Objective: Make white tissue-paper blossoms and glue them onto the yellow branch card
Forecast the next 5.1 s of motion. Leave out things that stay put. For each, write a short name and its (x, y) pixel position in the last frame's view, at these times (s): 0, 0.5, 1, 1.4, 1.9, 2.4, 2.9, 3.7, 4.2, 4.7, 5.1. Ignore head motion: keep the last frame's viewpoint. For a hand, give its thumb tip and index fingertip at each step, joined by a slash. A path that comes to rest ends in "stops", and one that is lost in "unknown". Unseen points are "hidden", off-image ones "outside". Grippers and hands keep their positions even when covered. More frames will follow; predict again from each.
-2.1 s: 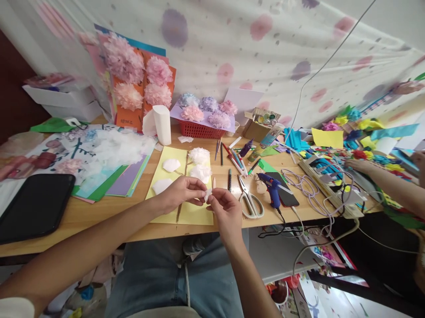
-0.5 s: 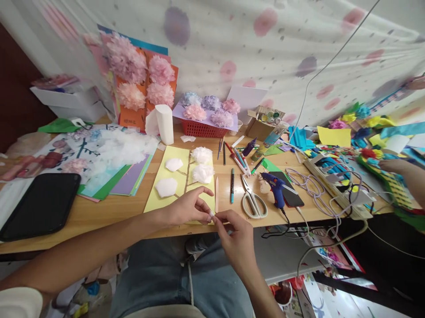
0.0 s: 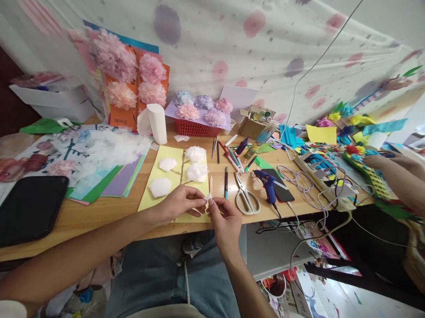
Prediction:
thin wooden stick: (211, 187) (211, 187) (233, 210) (225, 195) (216, 196) (218, 206) (219, 198) (206, 188) (203, 184) stops
white tissue petal: (208, 198) (188, 180) (189, 179) (202, 190) (202, 194) (201, 195) (205, 194) (191, 177) stops
left hand: (211, 202)/(206, 206) (189, 184)/(188, 188) (191, 182)/(190, 184) (201, 195)/(197, 196) (200, 198)/(197, 201) (200, 199)/(197, 201) (204, 197)/(202, 198) (189, 179)/(188, 183) stops
right hand: (212, 200)/(209, 203) (205, 228)/(206, 205) (244, 227)/(240, 224) (212, 192)/(210, 191) (208, 191)/(206, 199) (203, 196)/(204, 197) (203, 191)/(207, 197) (213, 188)/(208, 191) (208, 186)/(203, 186) (210, 186)/(205, 192) (209, 187)/(203, 192)

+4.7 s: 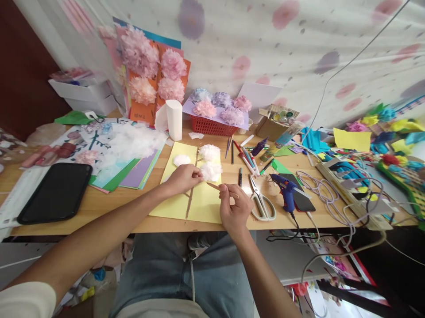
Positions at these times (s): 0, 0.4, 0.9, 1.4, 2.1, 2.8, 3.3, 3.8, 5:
thin wooden stick: (216, 187) (216, 186) (215, 183) (213, 178) (206, 175) (207, 177) (206, 174) (215, 178) (201, 200)
left hand: (203, 178)/(200, 181) (203, 178)/(201, 183) (203, 178)/(201, 182) (201, 177)/(197, 183) (203, 175)/(199, 182) (202, 176)/(199, 181) (198, 177)/(198, 182) (195, 182)/(196, 179) (142, 147)/(140, 150)
right hand: (225, 187)/(218, 193) (224, 188)/(217, 192) (221, 184)/(215, 187) (216, 171)/(213, 182) (212, 164)/(212, 177) (214, 168)/(211, 179) (212, 165)/(211, 178) (231, 170)/(223, 181) (207, 215)/(203, 205)

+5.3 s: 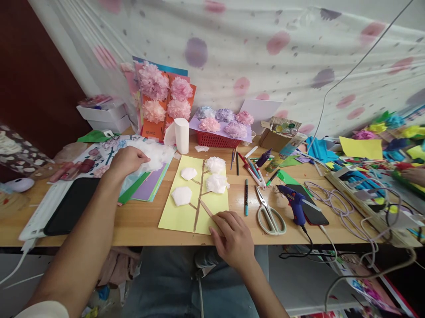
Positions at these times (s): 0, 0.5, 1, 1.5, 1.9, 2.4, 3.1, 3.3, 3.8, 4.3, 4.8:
thin wooden stick: (209, 212) (209, 213) (224, 227) stops
white tissue petal: (151, 163) (154, 159) (217, 215) (223, 204) (221, 208) (224, 213) (225, 208) (224, 209) (224, 212) (230, 208) (229, 204)
left hand: (149, 160)/(144, 162) (156, 152)/(154, 154) (228, 208)/(219, 212) (227, 206)/(221, 204) (227, 205)/(223, 207) (227, 210)/(224, 203) (230, 210)/(225, 209) (229, 210)/(224, 209) (230, 207)/(224, 210) (233, 213)/(228, 210) (232, 211)/(226, 211)
right hand: (213, 228)/(210, 219) (213, 228)/(210, 220) (223, 211)/(220, 213) (228, 205)/(227, 204) (229, 213)/(220, 209) (232, 208)/(228, 205) (227, 205)/(227, 207) (227, 206)/(226, 204) (230, 210)/(225, 210) (231, 210)/(234, 209) (232, 206)/(235, 203)

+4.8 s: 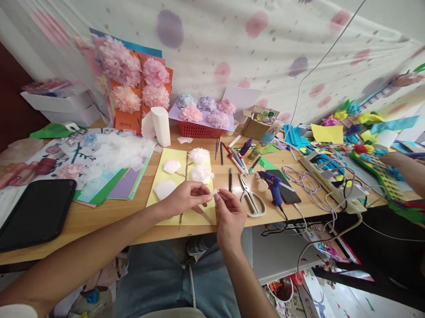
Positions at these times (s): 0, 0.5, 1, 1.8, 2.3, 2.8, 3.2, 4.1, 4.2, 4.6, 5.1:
thin wooden stick: (205, 216) (205, 216) (198, 207) (212, 191) (223, 187) (209, 184) (208, 182) (201, 173) (201, 174) (196, 175) (197, 176)
white tissue petal: (214, 193) (214, 196) (191, 176) (197, 178) (195, 178) (196, 179) (196, 178) (195, 176) (195, 176) hidden hidden
left hand: (216, 200)/(211, 200) (216, 199)/(210, 200) (194, 179)/(192, 180) (195, 180)/(194, 183) (194, 180)/(194, 184) (194, 180)/(195, 183) (194, 180)/(195, 182) (191, 182)/(191, 176) (190, 184)/(190, 175) (189, 188)/(188, 173) (188, 189)/(188, 173)
right hand: (216, 195)/(219, 192) (214, 197)/(217, 196) (201, 235)/(203, 219) (229, 197)/(230, 197) (232, 191)/(230, 188) (219, 186)/(212, 185) (218, 183)/(212, 184) (206, 167)/(203, 177) stops

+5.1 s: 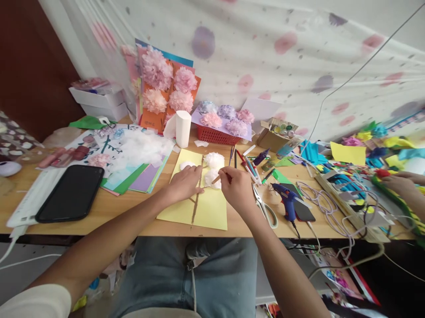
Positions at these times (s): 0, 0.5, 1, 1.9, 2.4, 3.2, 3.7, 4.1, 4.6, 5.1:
thin wooden stick: (217, 179) (235, 182) (232, 200) (237, 195) stops
white tissue petal: hidden hidden hidden (177, 153) (229, 194) (224, 195) (225, 205) (227, 202) stops
right hand: (221, 172)/(220, 183) (244, 182)/(237, 185) (233, 215)/(227, 207) (232, 212)/(228, 206) (233, 193)/(229, 194) (233, 201)/(223, 196) (225, 205)/(224, 205) (229, 202)/(228, 203) (229, 201)/(228, 202) (229, 206)/(225, 204)

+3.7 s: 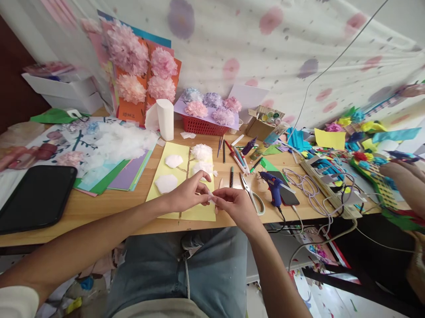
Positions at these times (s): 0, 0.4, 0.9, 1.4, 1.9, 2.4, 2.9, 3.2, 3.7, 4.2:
thin wooden stick: (220, 185) (220, 185) (220, 185) (220, 185) (220, 185) (220, 185) (220, 185) (220, 185) (246, 204) (227, 188)
white tissue petal: (212, 197) (214, 193) (213, 195) (212, 192) (211, 194) (217, 194) (202, 175) (200, 175) (196, 172) (197, 172)
left hand: (215, 199)/(210, 185) (217, 196)/(214, 190) (217, 197)/(214, 191) (215, 192)/(212, 189) (215, 191)/(212, 189) (217, 197)/(214, 191) (204, 180)/(202, 185) (198, 177)/(197, 179) (195, 173)/(194, 176) (194, 175)/(194, 178)
right hand: (212, 197)/(211, 197) (215, 193)/(216, 194) (215, 193)/(216, 194) (216, 198)/(212, 196) (216, 199)/(210, 197) (216, 195)/(215, 200) (219, 203)/(220, 193) (211, 233)/(214, 212) (249, 211)/(247, 208) (235, 188)/(225, 192)

